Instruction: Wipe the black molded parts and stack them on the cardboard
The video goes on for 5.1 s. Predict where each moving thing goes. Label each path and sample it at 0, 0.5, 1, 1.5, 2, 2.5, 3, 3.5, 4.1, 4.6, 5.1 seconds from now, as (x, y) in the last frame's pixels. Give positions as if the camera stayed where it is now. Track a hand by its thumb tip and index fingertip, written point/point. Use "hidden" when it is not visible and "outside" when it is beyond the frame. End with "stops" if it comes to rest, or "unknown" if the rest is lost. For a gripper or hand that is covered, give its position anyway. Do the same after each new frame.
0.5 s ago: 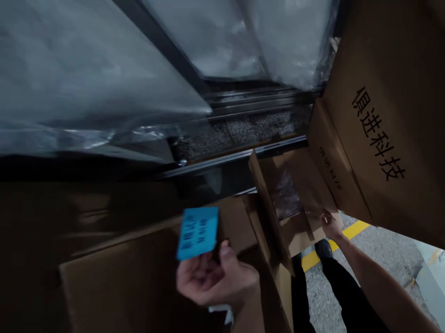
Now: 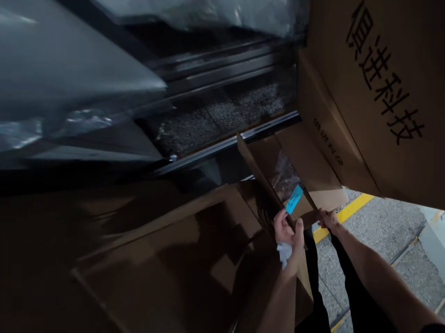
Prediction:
blue sticker label: (294, 199) (318, 210) (328, 226) (335, 237) (341, 246) (331, 223) (333, 222) (332, 220) stops
white printed label: (284, 253) (313, 245) (378, 326) (365, 330) (340, 229) (330, 212) (331, 209) (329, 207) stops
cardboard box with loose flaps: (289, 180) (308, 211) stops
left hand: (299, 220)/(284, 213) (322, 222)/(315, 213) (384, 291)/(380, 275) (357, 302)/(353, 290) (338, 239)/(335, 243) (332, 219)/(327, 218) (333, 217)/(329, 218) stops

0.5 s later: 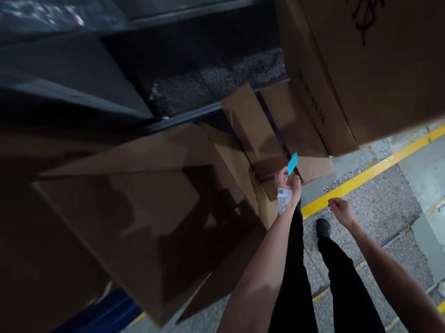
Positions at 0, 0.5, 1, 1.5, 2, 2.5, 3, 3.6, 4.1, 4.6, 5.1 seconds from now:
blue sticker label: (292, 164) (307, 189) (317, 205) (324, 218) (317, 195) (319, 194) (318, 192) stops
white printed label: (284, 200) (337, 279) (327, 287) (324, 199) (316, 183) (318, 181) (315, 177) stops
left hand: (295, 176)/(289, 167) (351, 249)/(350, 235) (327, 263)/(325, 253) (322, 210)/(318, 215) (317, 190)/(313, 189) (318, 187)/(315, 189) (316, 185)/(314, 187) stops

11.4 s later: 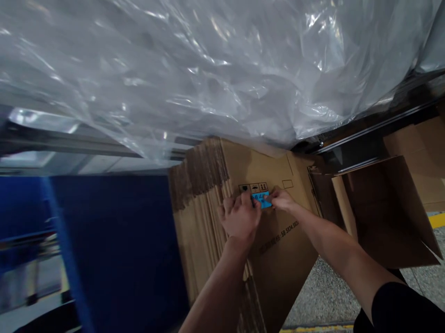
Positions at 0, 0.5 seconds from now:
left hand: (254, 200)/(250, 198) (243, 203)/(225, 197)
right hand: (263, 196)/(268, 204) (275, 188)/(277, 190)

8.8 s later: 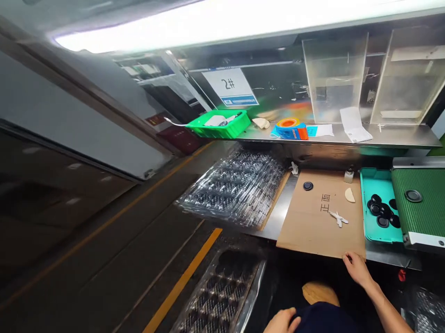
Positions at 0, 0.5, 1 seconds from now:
small white wiping cloth: (338, 218) (326, 212) (318, 182)
left hand: (300, 316)/(295, 326) (297, 228)/(302, 220) (303, 221)/(305, 212)
right hand: (345, 255)/(346, 262) (328, 217)/(328, 212) (317, 187)/(319, 179)

